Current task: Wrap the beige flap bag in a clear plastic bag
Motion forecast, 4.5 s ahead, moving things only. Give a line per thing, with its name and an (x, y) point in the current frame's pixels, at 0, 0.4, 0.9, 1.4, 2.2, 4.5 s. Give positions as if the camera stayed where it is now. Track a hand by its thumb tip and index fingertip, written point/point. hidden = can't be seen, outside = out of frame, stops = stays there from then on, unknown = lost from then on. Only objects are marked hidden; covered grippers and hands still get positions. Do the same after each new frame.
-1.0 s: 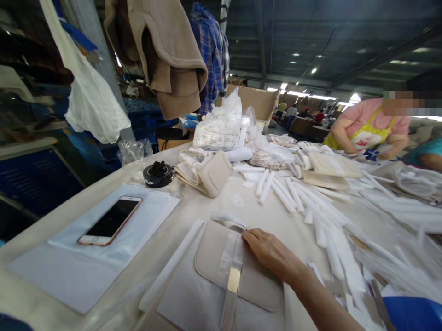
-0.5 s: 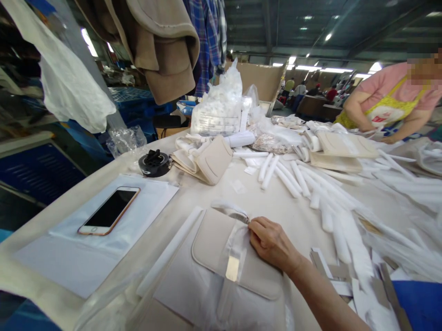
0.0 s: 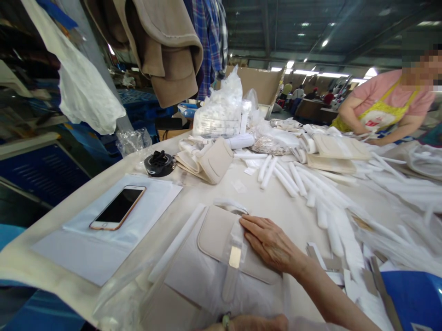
beige flap bag: (222, 268) (220, 274) (217, 293) (219, 296) (222, 281) (212, 274)
translucent plastic wrapping strip: (121, 287) outside (335, 328) outside outside (181, 267)
left hand: outside (275, 318)/outside outside outside outside (149, 252)/(156, 249)
right hand: (248, 234)/(238, 224) (288, 264)/(278, 249) outside/(293, 324) outside outside unknown

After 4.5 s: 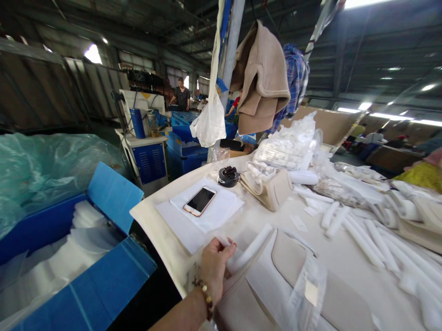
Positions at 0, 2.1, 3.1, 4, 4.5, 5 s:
beige flap bag: (294, 294) (289, 308) (293, 314) (302, 321) outside outside
translucent plastic wrapping strip: (259, 271) outside outside outside outside outside
left hand: (236, 245)/(234, 245) outside outside outside outside outside

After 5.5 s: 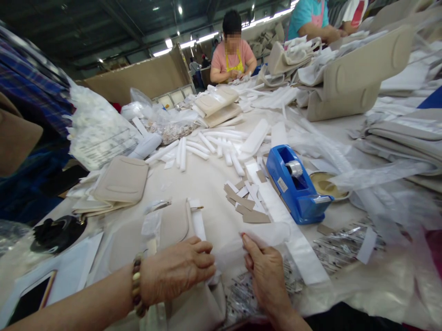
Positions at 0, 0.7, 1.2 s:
left hand: (209, 281)/(205, 281) (207, 273)/(206, 281) (200, 274)/(204, 277)
right hand: (242, 235)/(246, 252) (251, 230)/(252, 253) (249, 235)/(247, 250)

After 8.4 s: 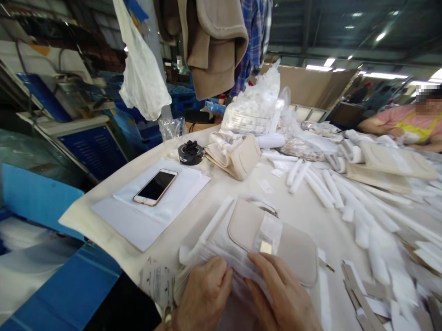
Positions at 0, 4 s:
left hand: (227, 267)/(226, 289) outside/(263, 299)
right hand: (254, 287)/(246, 265) (247, 302)/(247, 317)

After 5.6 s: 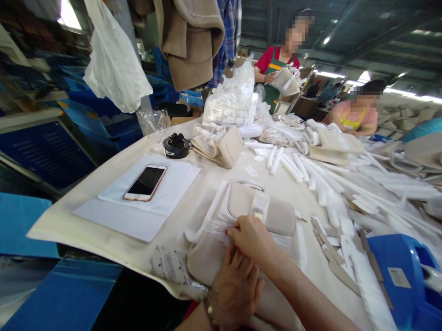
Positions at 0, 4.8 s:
left hand: (264, 281)/(260, 261) (260, 268)/(260, 256)
right hand: (231, 229)/(235, 230) (231, 241)/(236, 256)

